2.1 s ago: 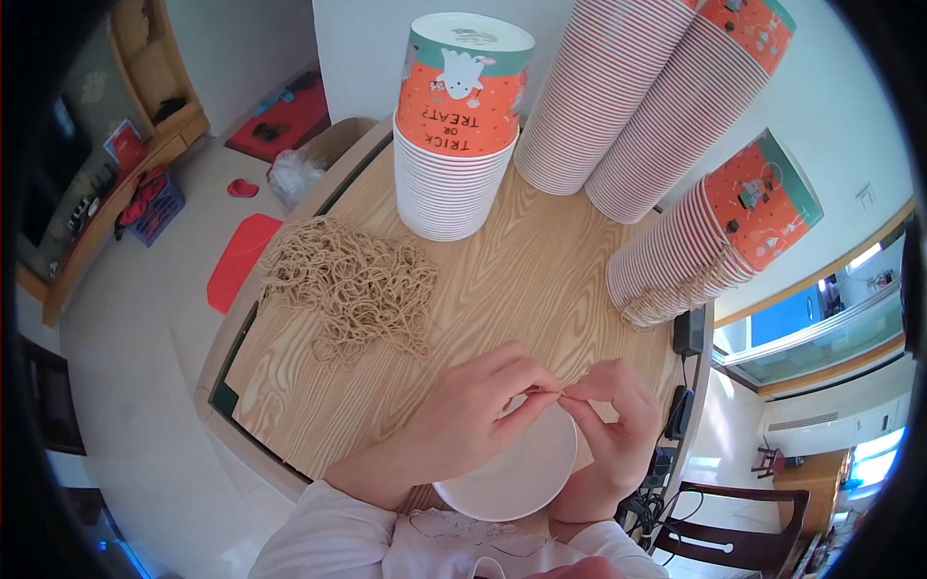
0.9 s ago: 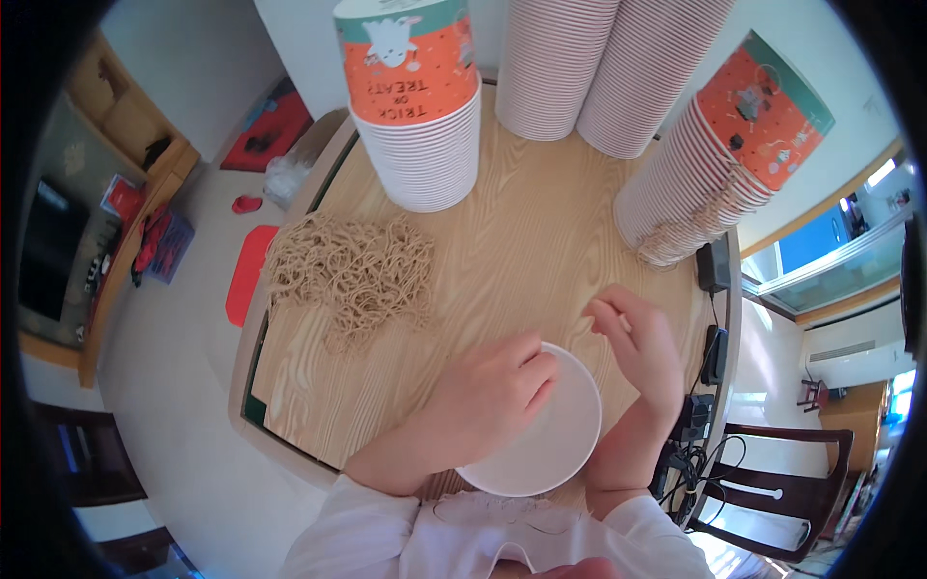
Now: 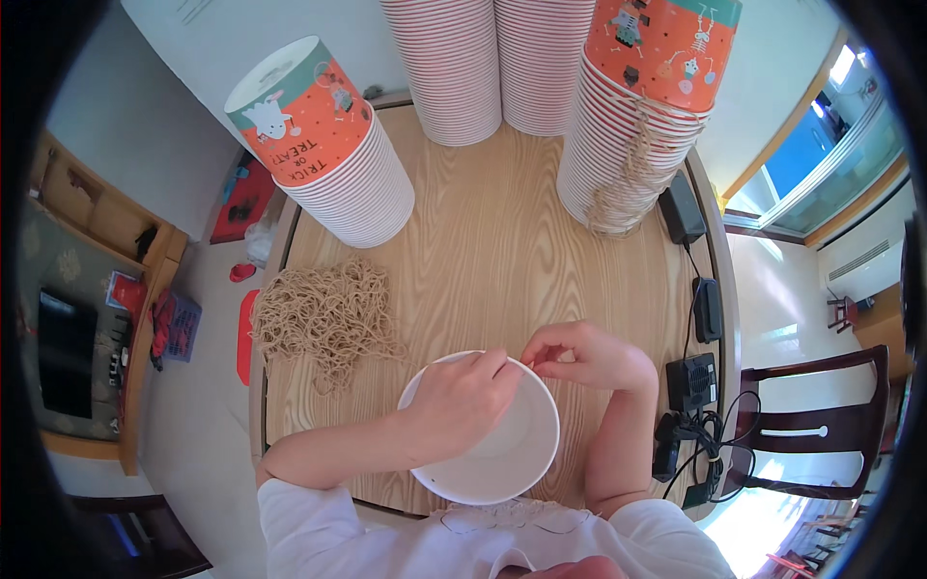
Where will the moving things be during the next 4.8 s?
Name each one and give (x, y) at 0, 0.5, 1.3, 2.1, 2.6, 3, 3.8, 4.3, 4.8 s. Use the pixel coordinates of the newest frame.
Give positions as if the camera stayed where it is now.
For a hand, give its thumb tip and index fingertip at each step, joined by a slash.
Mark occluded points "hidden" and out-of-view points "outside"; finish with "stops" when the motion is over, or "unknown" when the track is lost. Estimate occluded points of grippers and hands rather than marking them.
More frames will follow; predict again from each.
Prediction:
orange paper bucket with white inside: (487, 434) (484, 435) (480, 438) (478, 437) (480, 434) (479, 433) (477, 435) (499, 450) (513, 454)
piece of jute twine: (524, 365) (521, 363) (519, 365) (514, 362) (513, 360) (512, 360) (514, 362) (504, 368) (517, 376)
left hand: (509, 390)/(506, 382) (507, 387)/(500, 382) (509, 386)/(502, 383) (507, 382)/(498, 378) (504, 382)/(496, 376) (488, 391)/(492, 374) (504, 383)/(496, 377) (480, 368)/(475, 357) (516, 372)/(529, 362)
right hand: (538, 375)/(528, 365) (538, 376)/(528, 363) (532, 378)/(518, 363) (527, 372)/(514, 360) (524, 370)/(514, 359) (526, 368)/(514, 356) (525, 371)/(514, 360) (524, 353)/(517, 348) (532, 349)/(525, 342)

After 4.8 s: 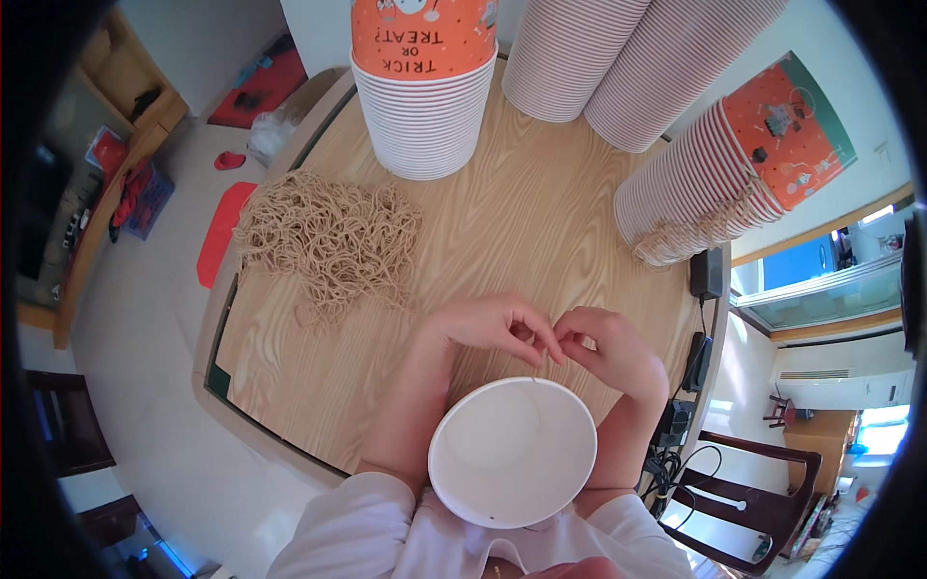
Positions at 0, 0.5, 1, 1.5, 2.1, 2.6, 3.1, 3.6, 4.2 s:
piece of jute twine: (537, 372) (538, 374) (537, 372) (537, 370) (539, 363) (539, 361) (548, 362) stops
left hand: (537, 368)/(552, 362) (526, 367)/(539, 364) (531, 364)/(540, 362) (531, 360)/(542, 360) (530, 355)/(541, 348) (530, 357)/(528, 349) (532, 366)/(548, 360) (535, 371)/(541, 367) (549, 341)/(547, 344)

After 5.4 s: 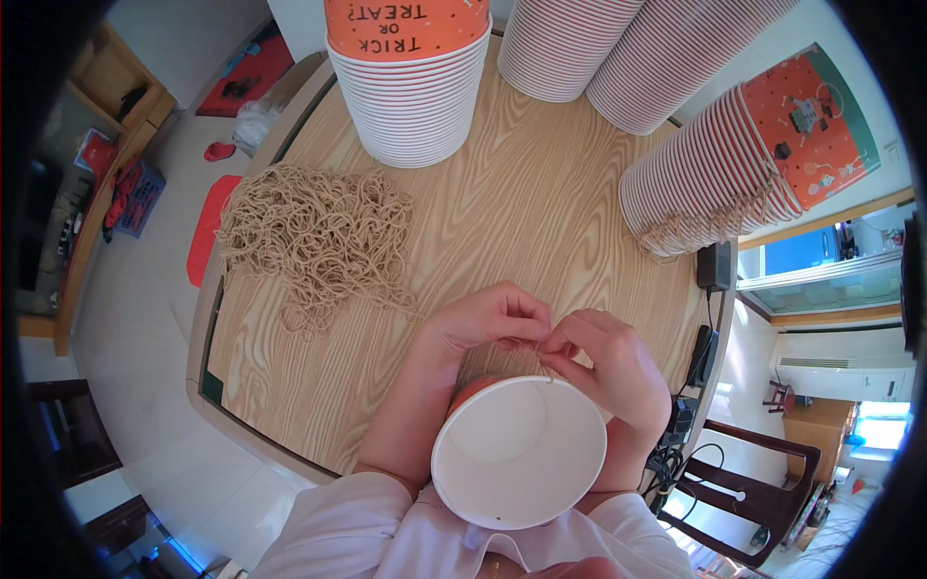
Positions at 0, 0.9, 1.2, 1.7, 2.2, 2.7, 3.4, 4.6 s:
left hand: (545, 335)/(538, 346) (543, 356)/(548, 352) (543, 353)/(548, 353) (544, 352)/(544, 355) (543, 348)/(539, 335) (538, 357)/(537, 348) (534, 355)/(539, 350) (551, 316)/(552, 336)
right hand: (550, 361)/(558, 348) (556, 365)/(561, 353) (547, 368)/(552, 356) (554, 372)/(554, 358) (561, 368)/(562, 348) (571, 351)/(573, 339) (560, 357)/(568, 345) (558, 352)/(560, 341)

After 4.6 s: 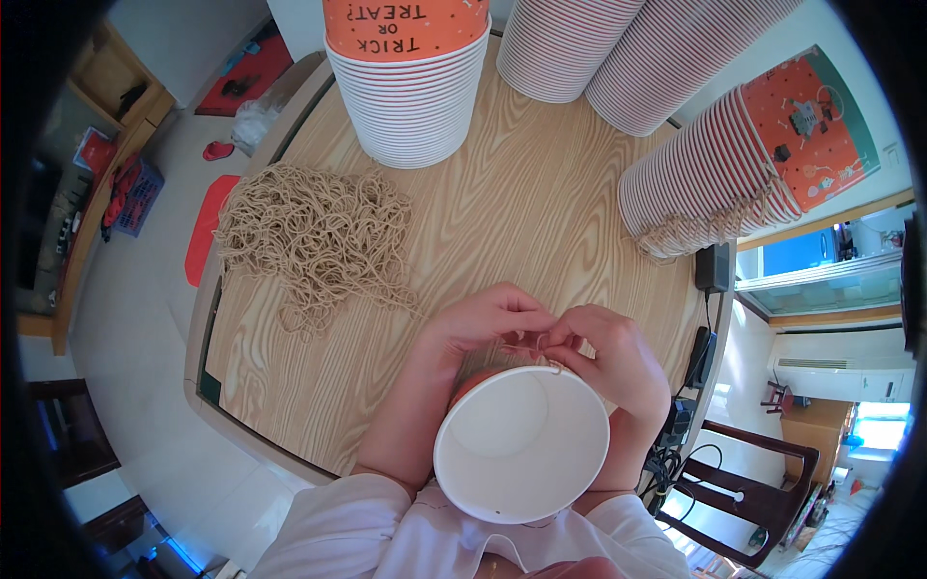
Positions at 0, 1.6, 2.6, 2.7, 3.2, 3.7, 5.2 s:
left hand: (548, 317)/(549, 338) (538, 347)/(546, 346) (536, 329)/(538, 326) (538, 337)/(540, 332) (532, 340)/(535, 336) (538, 360)/(550, 347) (532, 346)/(538, 345)
right hand: (555, 354)/(557, 343) (548, 357)/(557, 338) (554, 365)/(544, 352) (557, 371)/(547, 361) (566, 362)/(561, 350) stops

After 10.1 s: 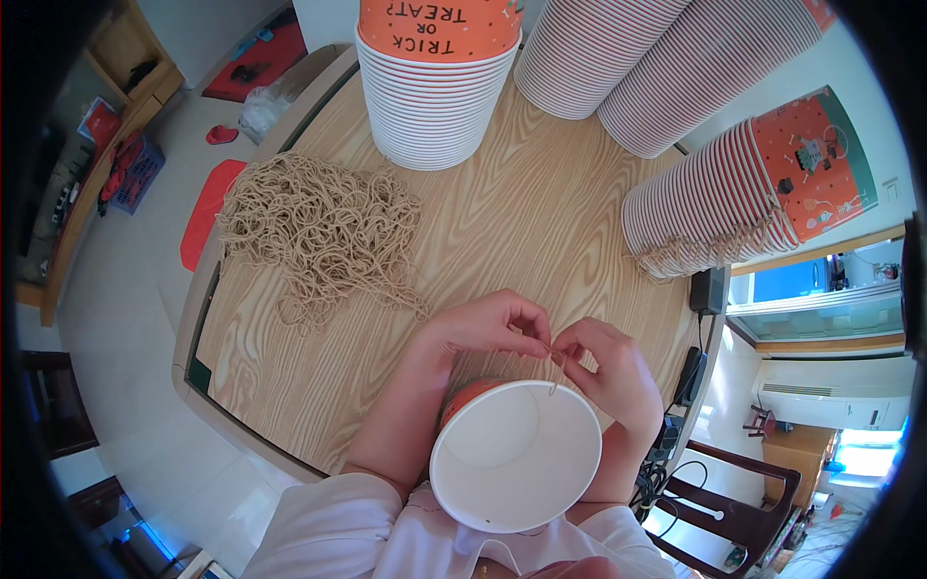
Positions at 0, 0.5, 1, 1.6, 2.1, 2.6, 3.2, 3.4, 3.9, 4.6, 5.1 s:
piece of jute twine: (556, 365) (557, 369) (558, 368) (554, 364) (551, 377) (549, 369) (550, 378) (551, 395) (542, 383) stops
left hand: (545, 355)/(543, 352) (546, 358)/(550, 355) (540, 353)/(546, 348) (538, 347)/(542, 343) (537, 346)/(540, 342) (549, 335)/(549, 333) (542, 354)/(550, 349) (541, 358)/(547, 353) (540, 370)/(548, 368) (526, 383)/(532, 379) (527, 383)/(531, 379)
right hand: (560, 362)/(562, 346) (553, 365)/(555, 348) (554, 361)/(557, 345) (564, 374)/(556, 355) (556, 378)/(551, 368) (554, 372)/(547, 357) (557, 377)/(555, 365) (558, 397)/(553, 385) (558, 396)/(555, 383) (556, 393)/(550, 379) (556, 401)/(556, 393)

